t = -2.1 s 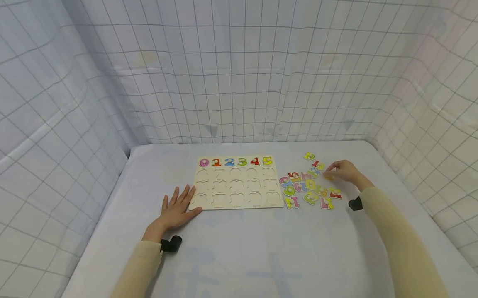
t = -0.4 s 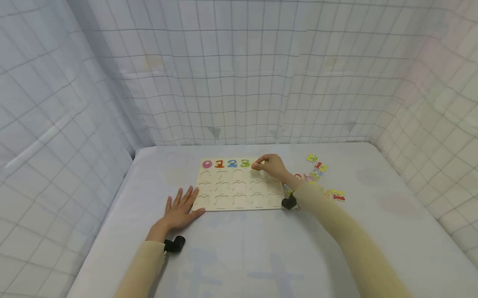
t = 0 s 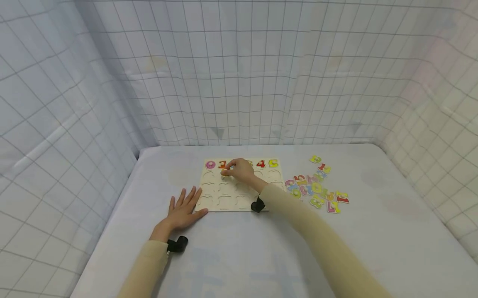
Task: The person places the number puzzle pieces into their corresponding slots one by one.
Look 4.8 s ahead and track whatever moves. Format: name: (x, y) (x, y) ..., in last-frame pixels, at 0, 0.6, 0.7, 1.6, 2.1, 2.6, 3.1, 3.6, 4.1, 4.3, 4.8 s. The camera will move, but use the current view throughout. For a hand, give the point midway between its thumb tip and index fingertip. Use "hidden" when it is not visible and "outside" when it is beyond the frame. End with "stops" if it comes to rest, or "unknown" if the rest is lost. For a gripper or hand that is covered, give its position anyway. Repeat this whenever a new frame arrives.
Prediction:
orange-yellow number 6 puzzle piece: (226, 173) (209, 176) stops
pink number 7 puzzle piece: (311, 179) (311, 179) (311, 179) (311, 179) (311, 179) (311, 179) (310, 179) (310, 177) (308, 172) (300, 170) (261, 171)
right hand: (217, 172) (200, 176) (199, 176) (199, 176) (213, 171) (263, 169) (299, 175) (301, 177) (298, 172) (291, 169) (255, 167)

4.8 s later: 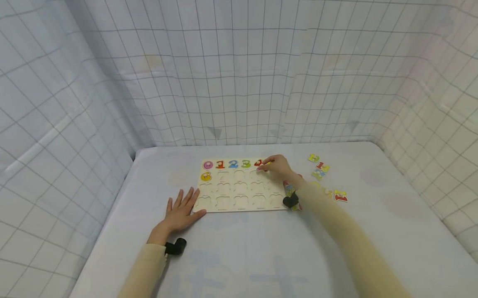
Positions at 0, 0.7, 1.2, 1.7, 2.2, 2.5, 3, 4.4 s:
pink number 7 puzzle piece: (260, 171) (224, 174) stops
right hand: (253, 167) (218, 172) (214, 174) (214, 176) (217, 175) (224, 176) (247, 175) (306, 181)

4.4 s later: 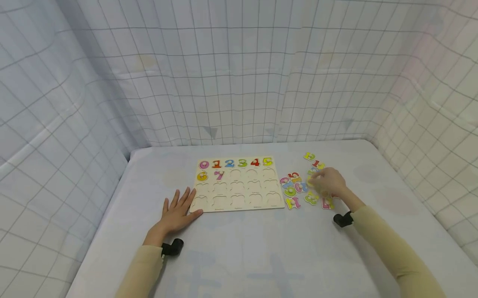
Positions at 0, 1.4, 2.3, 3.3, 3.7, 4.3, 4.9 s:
yellow number 8 puzzle piece: (312, 183) (237, 174) stops
right hand: (302, 180) (228, 173) (226, 174) (251, 177) (280, 174) (291, 186) (282, 192)

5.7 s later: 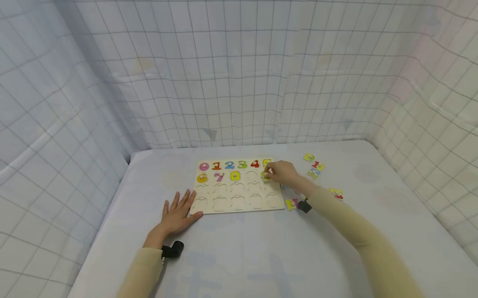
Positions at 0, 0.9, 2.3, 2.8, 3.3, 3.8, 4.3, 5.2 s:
green number 9 puzzle piece: (266, 175) (251, 175) stops
blue and pink number 10 puzzle piece: hidden hidden (285, 183) (285, 182) (277, 174) (269, 174) stops
right hand: (257, 175) (242, 175) (276, 183) (277, 182) (270, 172) (262, 173) (262, 174) (278, 174)

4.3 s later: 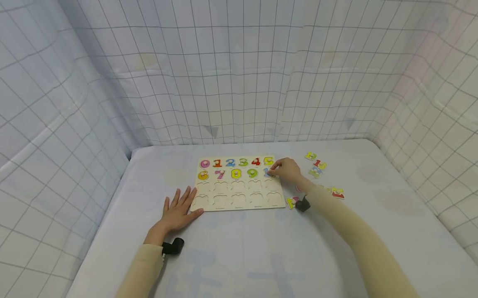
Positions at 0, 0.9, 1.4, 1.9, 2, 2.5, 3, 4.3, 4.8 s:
yellow and red number 11 puzzle piece: (338, 193) (338, 193) (338, 193) (336, 193) (336, 193) (337, 189) (326, 176) (209, 187) (200, 187)
right hand: (263, 172) (279, 173) (318, 181) (330, 194) (329, 194) (330, 190) (320, 176) (202, 185) (195, 188)

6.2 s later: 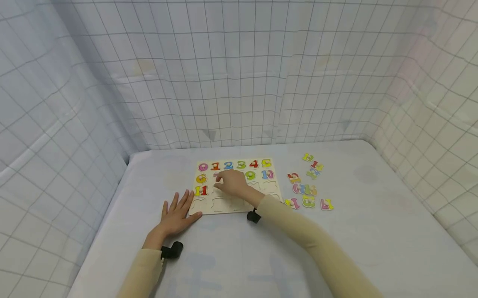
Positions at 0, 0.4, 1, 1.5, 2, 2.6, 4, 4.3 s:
green and blue number 12 puzzle piece: (313, 173) (313, 173) (312, 173) (312, 172) (312, 173) (278, 168) (218, 190) (217, 189)
right hand: (208, 184) (248, 172) (300, 170) (304, 172) (306, 172) (271, 167) (212, 188) (211, 189)

